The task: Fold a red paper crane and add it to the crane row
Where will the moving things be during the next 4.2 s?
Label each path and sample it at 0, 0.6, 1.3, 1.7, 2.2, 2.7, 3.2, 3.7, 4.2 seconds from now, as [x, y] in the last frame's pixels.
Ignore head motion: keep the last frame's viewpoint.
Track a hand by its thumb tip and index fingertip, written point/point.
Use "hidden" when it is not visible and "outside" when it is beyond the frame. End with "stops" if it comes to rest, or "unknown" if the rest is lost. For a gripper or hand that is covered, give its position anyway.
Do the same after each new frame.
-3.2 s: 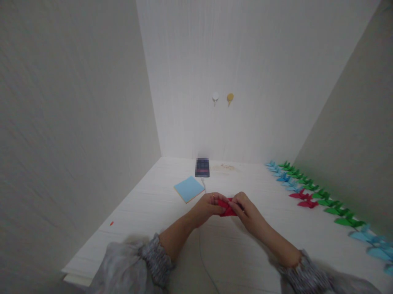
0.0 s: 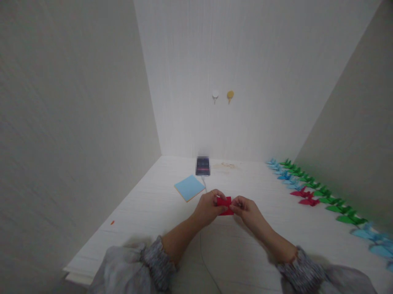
red origami paper: [225, 206] [227, 211] [233, 208] [233, 207] [230, 208] [229, 209] [227, 208] [222, 203] [224, 200]
left hand: [228, 209]/[225, 201] [231, 215]/[224, 198] [228, 219]/[226, 196] [230, 215]/[226, 198] [231, 212]/[225, 198] [231, 212]/[222, 197] [230, 212]/[220, 197] [227, 205]/[220, 192] [222, 191]/[227, 197]
right hand: [231, 206]/[234, 209] [228, 206]/[231, 200] [236, 202]/[239, 194] [236, 202]/[240, 194] [232, 203]/[237, 197] [231, 202]/[234, 199] [232, 205]/[230, 199] [233, 209]/[227, 204] [234, 203]/[228, 203]

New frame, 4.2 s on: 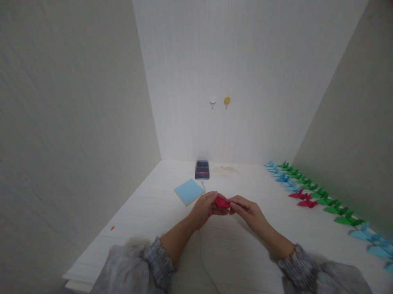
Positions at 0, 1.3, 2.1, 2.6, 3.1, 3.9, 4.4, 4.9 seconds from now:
red origami paper: [222, 203] [225, 209] [223, 213] [223, 207] [227, 211] [226, 212] stops
left hand: [220, 194]/[225, 200] [224, 203]/[224, 202] [225, 205]/[227, 207] [226, 208]/[222, 200] [229, 212]/[224, 202] [226, 205]/[225, 202] [224, 205]/[223, 202] [226, 210]/[223, 203]
right hand: [232, 205]/[226, 205] [232, 213]/[233, 213] [231, 217]/[225, 220] [230, 210]/[228, 205] [229, 206]/[232, 206] [229, 206]/[227, 204] stops

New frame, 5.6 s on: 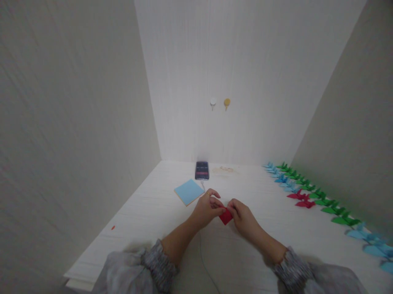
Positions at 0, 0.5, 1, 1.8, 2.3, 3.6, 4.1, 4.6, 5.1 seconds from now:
left hand: [226, 211]/[219, 199] [223, 210]/[218, 198] [226, 211]/[218, 198] [227, 213]/[223, 201] [228, 216]/[226, 206] [224, 207]/[227, 208] [228, 216]/[229, 210] [229, 220]/[230, 208] [226, 215]/[225, 204]
right hand: [229, 206]/[229, 213] [226, 210]/[228, 216] [226, 208]/[229, 214] [229, 205]/[228, 206] [231, 203]/[227, 202] [231, 219]/[227, 223] [230, 219]/[230, 222] [229, 217]/[237, 221] [229, 211]/[229, 215]

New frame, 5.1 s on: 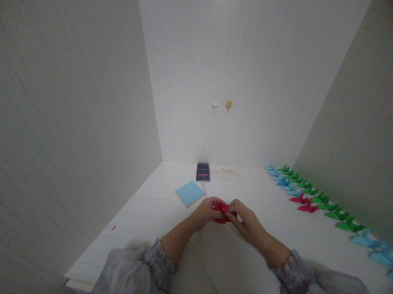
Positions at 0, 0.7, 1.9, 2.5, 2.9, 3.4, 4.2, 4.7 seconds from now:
left hand: [226, 217]/[225, 206] [225, 220]/[228, 206] [228, 223]/[232, 212] [230, 211]/[232, 207] [228, 209]/[228, 206] [227, 208]/[226, 206] [226, 205]/[226, 205] [226, 204]/[226, 206]
right hand: [229, 214]/[229, 217] [231, 209]/[227, 207] [233, 211]/[225, 210] [234, 210]/[227, 205] [233, 208]/[229, 207] stops

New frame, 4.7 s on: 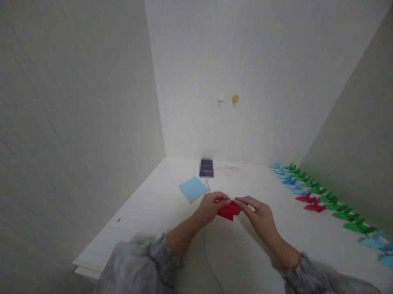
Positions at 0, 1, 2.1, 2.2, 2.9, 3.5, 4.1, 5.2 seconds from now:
red origami paper: [230, 211] [232, 211] [231, 209] [231, 209] [224, 205] [229, 213] [230, 221] [229, 223]
left hand: [231, 201]/[231, 203] [233, 203]/[232, 203] [231, 203]/[229, 203] [230, 203]/[229, 203] [222, 193]/[225, 200] [236, 206]/[231, 201] [241, 218]/[235, 200] [239, 225]/[236, 204]
right hand: [237, 202]/[234, 201] [237, 202]/[237, 207] [236, 202]/[233, 201] [235, 202]/[233, 200] [230, 207]/[225, 199] [236, 199]/[232, 201] [234, 202]/[230, 207] [236, 199]/[238, 209]

